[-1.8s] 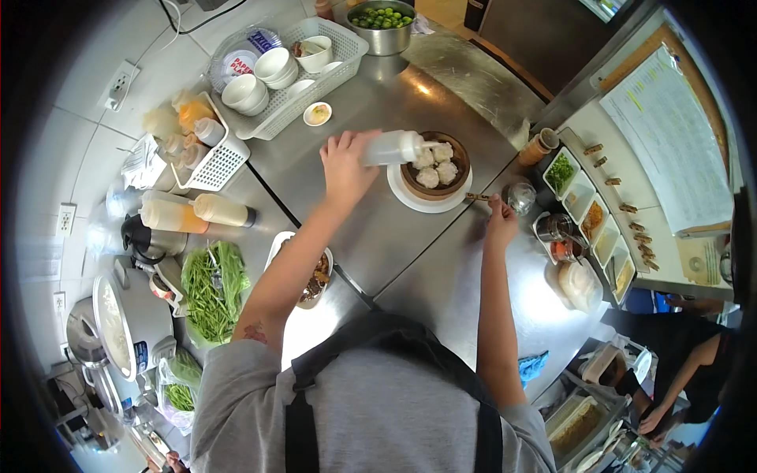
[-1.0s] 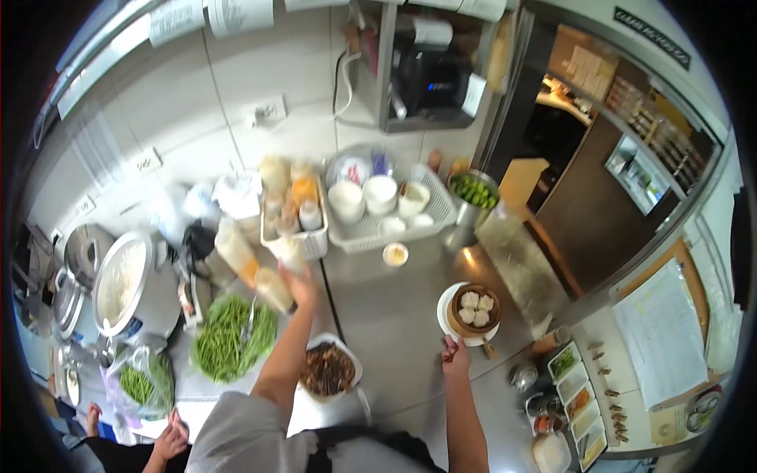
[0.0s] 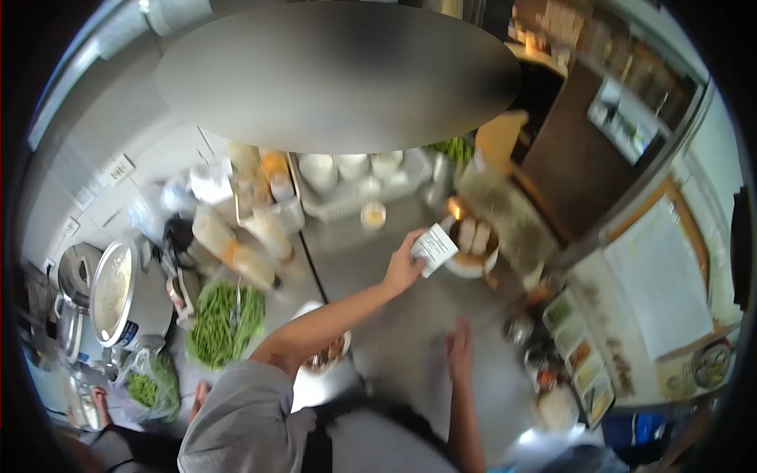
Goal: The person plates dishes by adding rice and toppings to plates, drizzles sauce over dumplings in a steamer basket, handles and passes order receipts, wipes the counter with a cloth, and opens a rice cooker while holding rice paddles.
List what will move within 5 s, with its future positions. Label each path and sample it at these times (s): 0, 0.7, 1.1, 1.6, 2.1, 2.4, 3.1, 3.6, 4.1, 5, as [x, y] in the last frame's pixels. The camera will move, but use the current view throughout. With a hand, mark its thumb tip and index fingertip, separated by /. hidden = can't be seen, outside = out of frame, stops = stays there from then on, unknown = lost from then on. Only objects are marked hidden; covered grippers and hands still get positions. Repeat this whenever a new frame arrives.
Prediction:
small order receipt: [434, 248] [424, 298] [422, 294] [423, 299] outside outside hidden hidden hidden outside
white dish of braised meat: [324, 346] [324, 346] [324, 346] [324, 346] [324, 346] [324, 346] [324, 346] [318, 340] [421, 369] [451, 392]
left hand: [421, 248]/[424, 220] [414, 316]/[417, 287] [412, 317]/[416, 286] [413, 317]/[416, 285] outside outside [372, 292]/[365, 278] [287, 303]/[291, 311] [412, 339]/[408, 341] [402, 324]/[449, 310]
right hand: [459, 328]/[458, 317] [435, 314]/[437, 304] [419, 307]/[419, 301] [447, 313]/[449, 305] [452, 340]/[456, 333] [460, 337]/[457, 333] [592, 283]/[597, 278] [577, 282]/[592, 271] [469, 353]/[462, 350] [455, 320]/[465, 282]

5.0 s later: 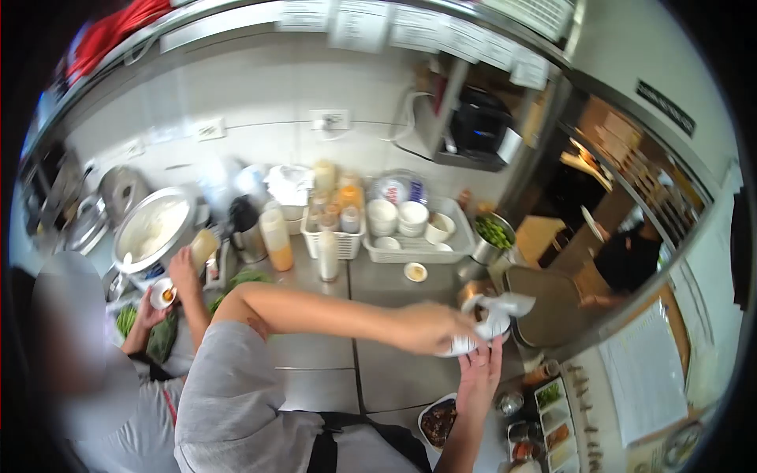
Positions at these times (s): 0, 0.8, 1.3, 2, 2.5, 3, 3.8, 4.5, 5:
white order slip: [487, 322] [416, 366] [300, 403] [143, 463] outside [109, 468] hidden hidden hidden
printed order receipt: [304, 14] [261, 20] [328, 393] hidden hidden hidden hidden hidden hidden
left hand: [445, 345]/[483, 342] [253, 12]/[244, 13] [290, 449]/[301, 410] unknown
right hand: [482, 354]/[493, 331] [422, 384]/[428, 370] [314, 422]/[327, 385] [153, 470]/[141, 457] outside outside/[116, 470] unknown

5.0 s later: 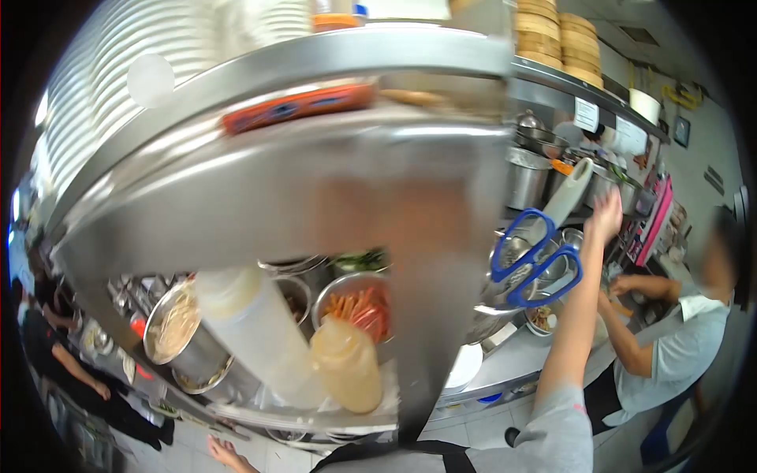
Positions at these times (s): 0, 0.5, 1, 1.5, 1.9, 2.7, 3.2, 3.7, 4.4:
left hand: [207, 435]/[208, 433] outside outside outside unknown
right hand: [615, 192]/[615, 188] [335, 446]/[338, 444] outside [167, 467]/[176, 463] [120, 470]/[124, 467] unknown

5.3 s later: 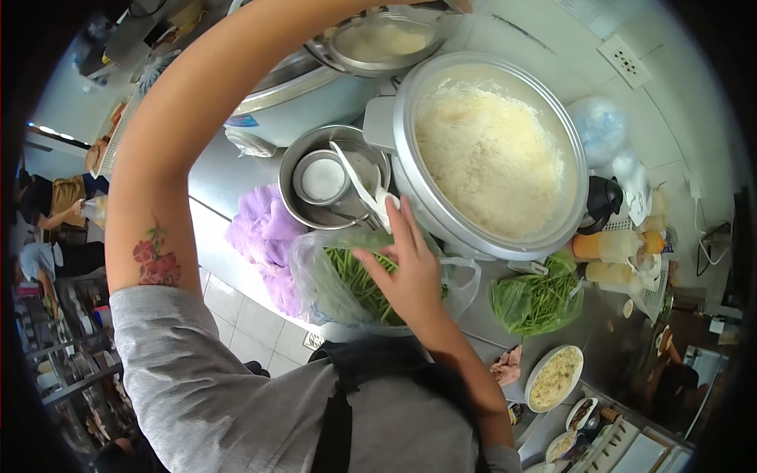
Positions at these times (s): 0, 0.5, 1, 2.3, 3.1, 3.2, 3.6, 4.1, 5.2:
steel rice cooker lid: hidden hidden [428, 13] [504, 143] stops
white rice paddle: [352, 216] [379, 196] [379, 196] [379, 196] [379, 196] [379, 196] [379, 196] [328, 230] [519, 255]
white rice paddle: [355, 177] [355, 177] [355, 177] hidden hidden hidden hidden [334, 196] [353, 211]

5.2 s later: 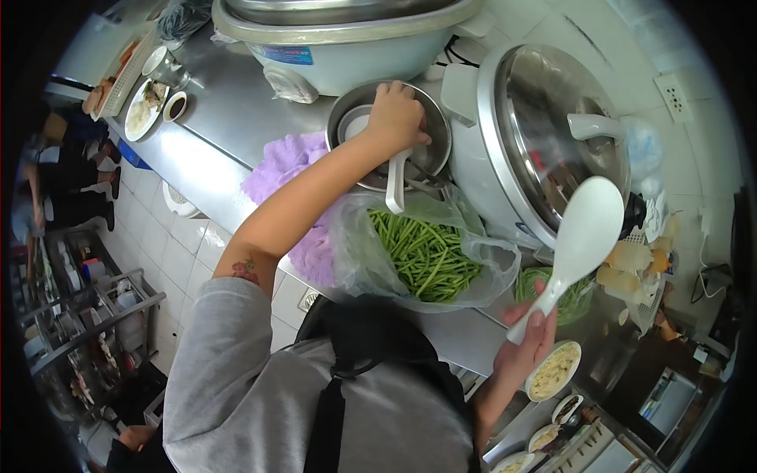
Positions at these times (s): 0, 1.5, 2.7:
white rice paddle: [574, 251] [608, 274] [577, 390]
left hand: [423, 137]/[420, 127] [202, 274]/[206, 252] [561, 312]/[565, 302]
right hand: [539, 312]/[537, 283] [564, 325]/[571, 297] [565, 410]/[577, 403]

